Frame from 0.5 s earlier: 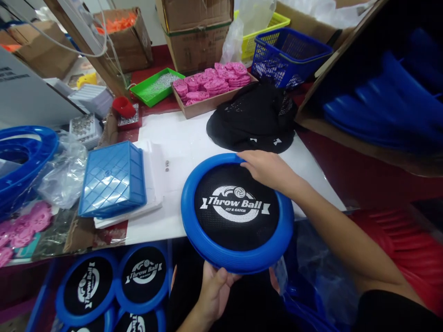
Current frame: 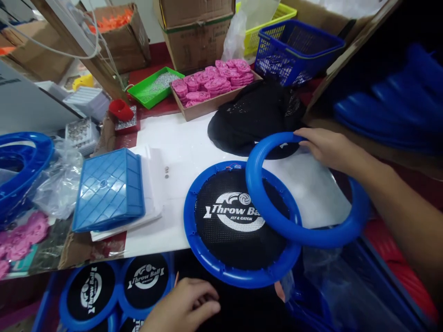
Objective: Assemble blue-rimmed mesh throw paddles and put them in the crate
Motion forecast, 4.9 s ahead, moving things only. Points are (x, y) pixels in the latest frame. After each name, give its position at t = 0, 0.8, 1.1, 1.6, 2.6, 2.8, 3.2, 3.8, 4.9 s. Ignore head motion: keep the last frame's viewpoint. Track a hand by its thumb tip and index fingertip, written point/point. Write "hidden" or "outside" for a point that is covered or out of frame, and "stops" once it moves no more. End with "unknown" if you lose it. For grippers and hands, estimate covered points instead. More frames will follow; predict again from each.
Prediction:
blue plastic ring: (307, 189) (309, 185) (309, 185) (309, 185) (306, 189) (307, 188) (306, 185) (323, 204) (268, 247)
blue-rimmed black mesh paddle: (242, 223) (242, 223) (242, 223) (242, 223) (242, 223) (242, 223) (242, 223) (242, 217) (263, 223)
left hand: (222, 301)/(225, 296) (231, 166)/(234, 169) (231, 164)/(234, 167) (231, 162)/(234, 165) (224, 166)/(227, 169) (224, 169)/(228, 170) (231, 170)/(236, 166) (228, 176)/(235, 167) outside/(260, 243)
right hand: (300, 142)/(289, 134) (236, 167)/(232, 168) (236, 164)/(234, 168) (238, 162)/(238, 166) (281, 152)/(267, 145) (307, 155)/(303, 140) (312, 149)/(310, 139) (316, 150)/(307, 133) (352, 287)/(314, 270)

